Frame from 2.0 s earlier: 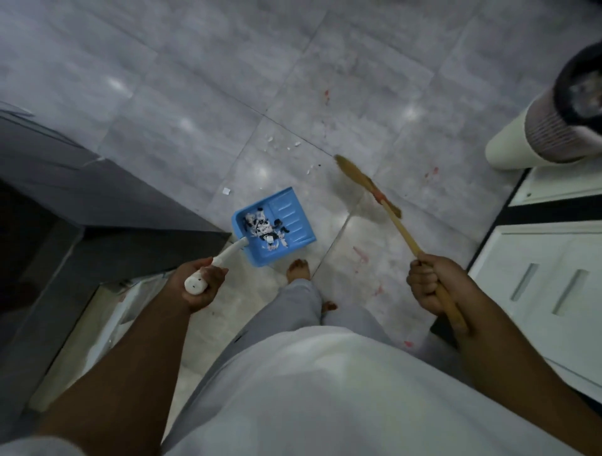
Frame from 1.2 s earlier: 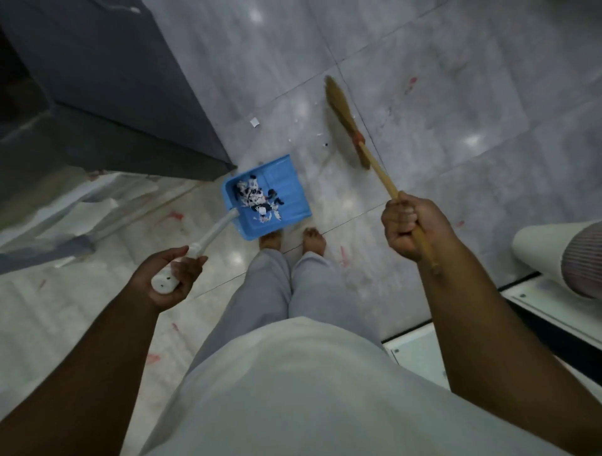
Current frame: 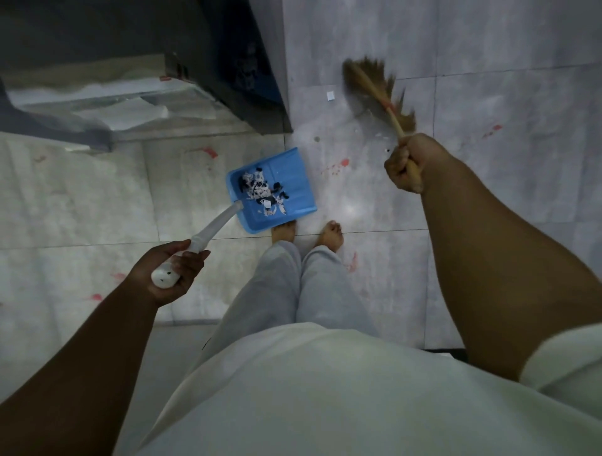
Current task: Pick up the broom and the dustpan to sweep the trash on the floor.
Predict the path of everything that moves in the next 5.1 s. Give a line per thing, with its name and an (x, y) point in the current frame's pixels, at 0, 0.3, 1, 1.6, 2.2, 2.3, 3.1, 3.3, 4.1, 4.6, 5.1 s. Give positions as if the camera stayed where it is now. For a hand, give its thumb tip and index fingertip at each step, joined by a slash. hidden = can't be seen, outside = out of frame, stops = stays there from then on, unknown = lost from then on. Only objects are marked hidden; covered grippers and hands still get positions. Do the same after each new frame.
blue dustpan with white handle: (271, 190) (265, 198) (288, 208) (310, 208) (344, 221) (348, 223) (359, 233) (363, 235) (360, 234) (354, 231) (326, 230)
straw broom with wooden handle: (395, 122) (377, 141) (471, 244) (438, 280) (452, 324) (446, 326) (442, 358) (474, 338) (421, 371) (398, 377) (431, 323)
pile of black and white paper scraps: (262, 191) (256, 200) (278, 208) (302, 206) (336, 217) (340, 219) (352, 230) (357, 232) (354, 230) (347, 227) (318, 227)
left hand: (193, 244)/(208, 251) (189, 255)/(206, 260) (200, 250)/(218, 249) (223, 228)/(232, 230) (287, 214)/(281, 220) (293, 210)/(292, 222) (328, 214)/(325, 218) (326, 217)/(325, 227) (319, 218)/(317, 227) (311, 215)/(311, 226) (242, 237)/(246, 242)
right hand: (396, 146)/(405, 147) (384, 172)/(383, 175) (470, 290)/(475, 306) (426, 308)/(425, 319) (433, 356)/(435, 371) (425, 355)/(429, 369) (428, 390)/(433, 406) (461, 354)/(468, 370) (403, 399)/(406, 418) (396, 424)/(393, 447) (432, 361)/(429, 376)

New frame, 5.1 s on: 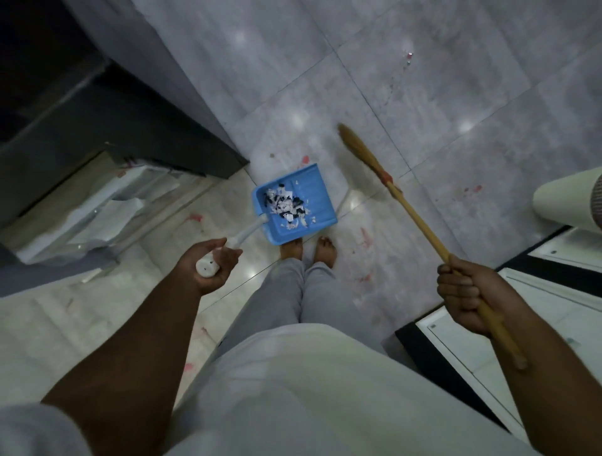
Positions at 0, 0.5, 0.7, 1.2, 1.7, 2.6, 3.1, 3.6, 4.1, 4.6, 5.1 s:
blue dustpan with white handle: (294, 204) (232, 238) (229, 247) (197, 276) (182, 285) (180, 277) (134, 326) (78, 412) outside outside outside
straw broom with wooden handle: (421, 224) (391, 200) (380, 216) (309, 305) (313, 229) (277, 272) (204, 293) (95, 344) outside outside outside
pile of black and white paper scraps: (287, 206) (223, 242) (222, 251) (190, 280) (175, 292) (175, 284) (130, 333) (80, 422) outside outside outside
left hand: (228, 246)/(239, 252) (167, 302)/(188, 298) (167, 307)/(189, 305) (151, 320)/(171, 309) (141, 335)/(165, 325) (145, 330)/(167, 325) (119, 391)/(134, 389) outside outside outside outside
right hand: (443, 255)/(445, 267) (413, 225)/(419, 233) (399, 240)/(403, 248) (337, 327)/(338, 339) (338, 255)/(341, 264) (310, 299)/(310, 313) (240, 310)/(234, 324) (128, 337)/(115, 351) outside outside outside

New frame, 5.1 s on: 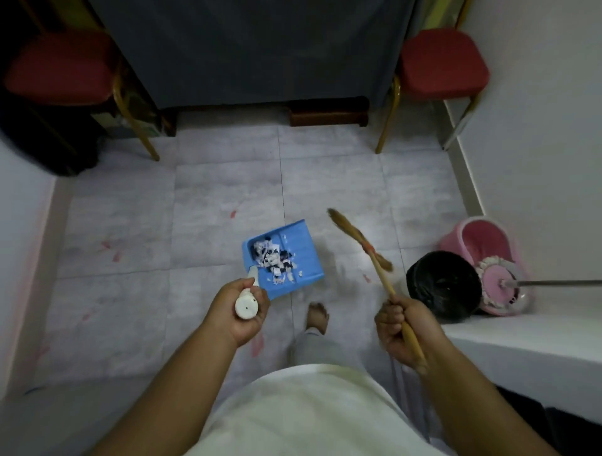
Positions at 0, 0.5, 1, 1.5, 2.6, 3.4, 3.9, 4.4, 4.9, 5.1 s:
blue dustpan with white handle: (282, 260) (306, 142) (339, 54) (419, 44) (533, 70) (556, 147) (555, 175) (561, 184) (563, 177) (566, 174)
straw broom with wooden handle: (385, 280) (382, 152) (397, 73) (456, 78) (452, 72) (436, 138) (449, 143) (452, 140) (450, 134) (452, 131)
pile of black and white paper scraps: (273, 260) (293, 191) (327, 141) (376, 136) (467, 207) (487, 257) (479, 275) (473, 281) (446, 262) (446, 262)
left hand: (257, 279)/(262, 283) (284, 147)/(289, 156) (317, 53)/(320, 64) (397, 33)/(398, 42) (519, 58)/(515, 57) (518, 124)/(516, 122) (503, 136)/(501, 135) (509, 137)/(502, 137) (501, 127)/(499, 129) (497, 122)/(498, 120)
right hand: (385, 300)/(398, 310) (386, 166)/(394, 164) (393, 95)/(398, 81) (444, 95)/(449, 82) (430, 60)/(424, 61) (415, 128)/(420, 119) (428, 132)/(436, 121) (430, 129)/(436, 117) (429, 124)/(435, 112) (430, 121)/(436, 109)

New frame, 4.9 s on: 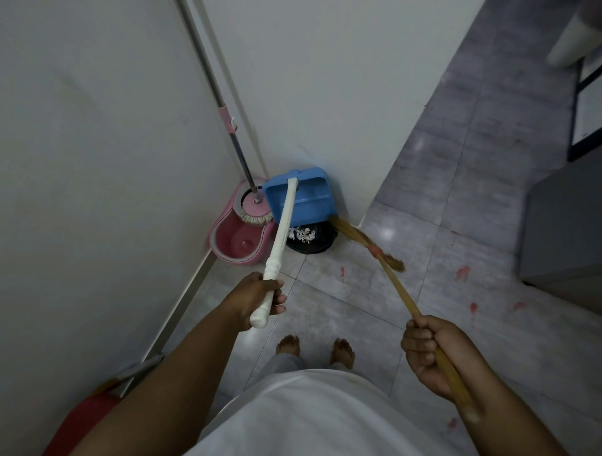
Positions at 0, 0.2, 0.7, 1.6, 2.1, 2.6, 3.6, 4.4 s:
blue dustpan with white handle: (298, 198) (303, 197) (299, 195) (321, 246) (338, 306) (434, 378) outside outside
straw broom with wooden handle: (402, 291) (401, 292) (403, 299) (471, 317) (538, 398) outside outside outside
left hand: (281, 284)/(278, 285) (282, 291)/(278, 292) (279, 293)/(275, 297) (328, 219)/(330, 224) (381, 256)/(385, 250) (519, 349)/(519, 334) outside outside
right hand: (410, 320)/(414, 324) (410, 321)/(413, 326) (412, 329)/(416, 335) (533, 322)/(495, 321) (577, 393)/(568, 386) outside outside unknown

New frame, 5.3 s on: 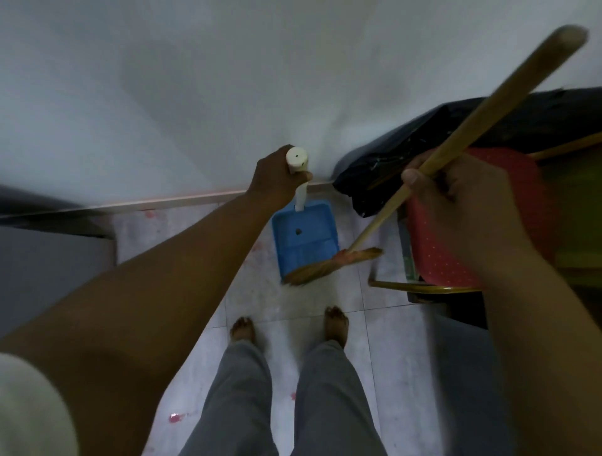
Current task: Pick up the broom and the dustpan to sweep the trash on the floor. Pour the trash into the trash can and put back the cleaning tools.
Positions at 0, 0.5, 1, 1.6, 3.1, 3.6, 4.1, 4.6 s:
blue dustpan with white handle: (306, 237) (315, 213) (316, 207) (311, 208) (311, 208) (311, 208) hidden hidden
straw broom with wooden handle: (395, 201) (356, 163) (338, 143) (337, 153) (319, 184) (319, 184) hidden hidden
left hand: (310, 177)/(299, 158) (324, 146)/(314, 130) (326, 122)/(313, 108) (318, 135)/(292, 127) outside outside outside outside
right hand: (409, 167)/(411, 180) (360, 128)/(363, 133) (337, 106)/(343, 120) (330, 134)/(349, 132) (158, 389)/(161, 364) outside/(142, 453) outside outside

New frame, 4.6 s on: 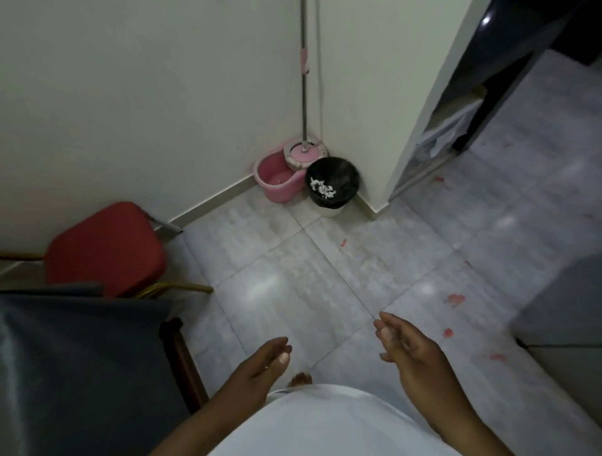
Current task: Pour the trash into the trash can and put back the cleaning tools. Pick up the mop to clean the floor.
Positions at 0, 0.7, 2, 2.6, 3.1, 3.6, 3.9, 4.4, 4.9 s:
pink spin mop with metal pole: (305, 61) (305, 61) (307, 62) (311, 57) (318, 32) (332, 48) (350, 65) (399, 183) (407, 324)
left hand: (286, 355)/(290, 339) (263, 156)/(265, 160) (295, 4)/(295, 9) (304, 7)/(305, 14) outside outside (316, 5)/(323, 18) (374, 123)/(375, 136) (399, 281)/(407, 295)
right hand: (384, 334)/(377, 314) (324, 154)/(320, 151) outside/(312, 8) outside outside outside outside (394, 66)/(397, 81) (440, 243)/(450, 252)

